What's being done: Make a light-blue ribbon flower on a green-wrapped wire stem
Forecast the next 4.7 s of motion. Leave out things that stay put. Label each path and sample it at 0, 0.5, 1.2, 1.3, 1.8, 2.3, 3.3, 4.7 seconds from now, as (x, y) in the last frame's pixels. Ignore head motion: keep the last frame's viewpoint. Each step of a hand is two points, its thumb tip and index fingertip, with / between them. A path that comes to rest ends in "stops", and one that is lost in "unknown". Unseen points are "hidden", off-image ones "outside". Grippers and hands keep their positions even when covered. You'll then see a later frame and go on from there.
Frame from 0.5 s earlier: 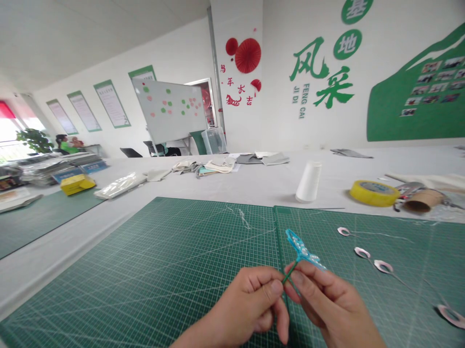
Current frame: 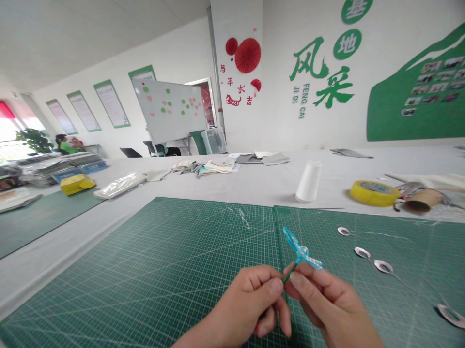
light-blue ribbon flower on green stem: (300, 257) (293, 264) (275, 247) (277, 249) (269, 244) (272, 245) (273, 250) (248, 236)
left hand: (286, 277)/(294, 300) (282, 271)/(279, 294) (268, 259)/(264, 269) (270, 262)/(263, 272) (263, 256)/(258, 265) (266, 258)/(262, 266) (275, 269)/(272, 268) (250, 246)/(247, 253)
right hand: (287, 275)/(281, 273) (281, 277)/(274, 277) (285, 268)/(282, 281) (288, 263)/(286, 277) (327, 251)/(328, 260) (317, 251)/(311, 250) (282, 274)/(286, 296) (309, 253)/(313, 276)

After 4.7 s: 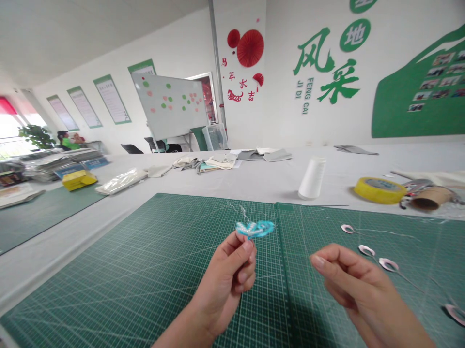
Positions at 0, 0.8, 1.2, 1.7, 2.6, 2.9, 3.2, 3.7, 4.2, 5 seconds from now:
light-blue ribbon flower on green stem: (251, 233) (235, 224) (259, 243) (266, 251) (247, 234) (248, 236) (246, 232) (240, 225) (241, 242) (242, 224)
left hand: (253, 243)/(250, 250) (241, 234)/(246, 237) (266, 252)/(270, 259) (270, 256)/(269, 266) (256, 249)/(251, 245) (251, 243)/(254, 245) (250, 240)/(248, 247) (246, 237)/(248, 242) (263, 249)/(265, 261) (246, 237)/(244, 250)
right hand: (315, 251)/(318, 274) (333, 251)/(336, 255) (289, 271)/(279, 246) (288, 265)/(296, 290) (304, 255)/(313, 282) (305, 253)/(316, 275) (322, 254)/(339, 276) (341, 249)/(344, 261) (308, 259)/(298, 228) (310, 250)/(311, 268)

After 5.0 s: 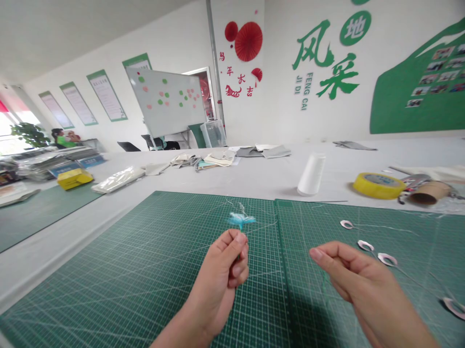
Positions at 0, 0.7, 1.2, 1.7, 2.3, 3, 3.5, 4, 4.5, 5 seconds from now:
light-blue ribbon flower on green stem: (241, 222) (225, 209) (231, 210) (251, 222) (260, 231) (245, 216) (242, 212) (238, 205) (277, 232) (271, 225)
green wrapping thread: hidden (331, 275) (341, 281) (345, 280) (352, 277) (331, 305) (339, 295) (347, 285) (355, 275) (367, 277)
left hand: (245, 236)/(243, 248) (228, 224)/(233, 228) (234, 229)/(242, 232) (253, 242)/(260, 251) (260, 247)/(262, 257) (244, 234)/(241, 245) (241, 232)/(242, 235) (237, 230)/(243, 235) (274, 261)/(278, 269) (264, 253)/(259, 257)
right hand: (310, 248)/(311, 266) (334, 264)/(341, 282) (352, 258)/(337, 257) unknown

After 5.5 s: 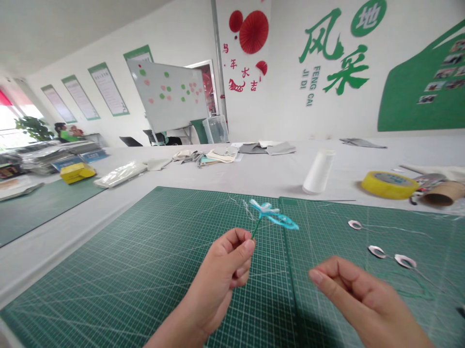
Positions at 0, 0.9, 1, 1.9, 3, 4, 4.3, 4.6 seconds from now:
light-blue ribbon flower on green stem: (263, 215) (244, 206) (245, 208) (290, 244) (247, 214) (278, 242) (273, 243) (261, 227)
green wrapping thread: (392, 285) hidden hidden (377, 287) (349, 284) (371, 279) (375, 279) (382, 280)
left hand: (255, 241)/(252, 244) (240, 234)/(245, 242) (243, 236)/(249, 243) (284, 270)/(286, 280) (242, 234)/(251, 237) (276, 259)/(273, 267) (272, 259)/(263, 266) (258, 244)/(266, 249)
right hand: (315, 269)/(316, 295) (340, 270)/(348, 284) (341, 265)/(341, 275) (288, 278)/(292, 302) (342, 261)/(344, 271) (278, 275)/(284, 303) (295, 274)/(305, 304) (303, 266)/(314, 296)

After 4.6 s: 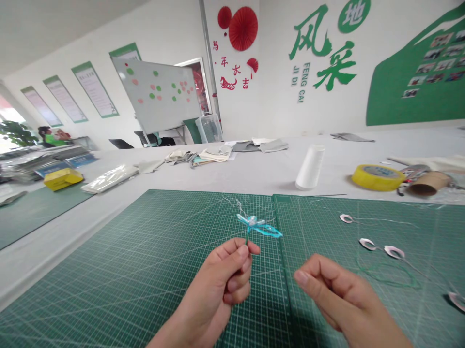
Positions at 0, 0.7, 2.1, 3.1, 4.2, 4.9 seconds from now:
light-blue ribbon flower on green stem: (251, 228) (280, 250) (294, 254) (301, 252) stops
left hand: (248, 246)/(255, 251) (277, 267)/(280, 280) (278, 269)/(272, 274) (284, 275)/(280, 286) (284, 277)/(284, 295) (289, 283)/(286, 296)
right hand: (294, 266)/(305, 296) (272, 275)/(268, 281) (278, 271)/(279, 291) (286, 270)/(282, 276) (286, 269)/(284, 284) (286, 271)/(285, 287)

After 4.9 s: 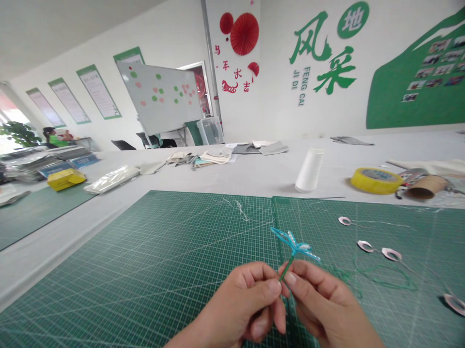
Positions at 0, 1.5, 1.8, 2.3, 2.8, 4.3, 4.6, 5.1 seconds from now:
light-blue ribbon flower on green stem: (295, 250) (298, 252) (301, 252) (300, 251) (299, 253) (304, 253) stops
left hand: (286, 281)/(284, 294) (281, 280)/(284, 305) (288, 284)/(275, 287) (282, 277)/(272, 288) (284, 278)/(282, 297) (282, 276)/(285, 303) (282, 276)/(285, 305) (288, 285)/(282, 289)
right hand: (283, 270)/(283, 285) (285, 275)/(281, 284) (286, 268)/(282, 278) (290, 268)/(289, 277) (288, 273)/(280, 269) (293, 269)/(284, 270) (290, 269)/(283, 273) (289, 272)/(287, 278)

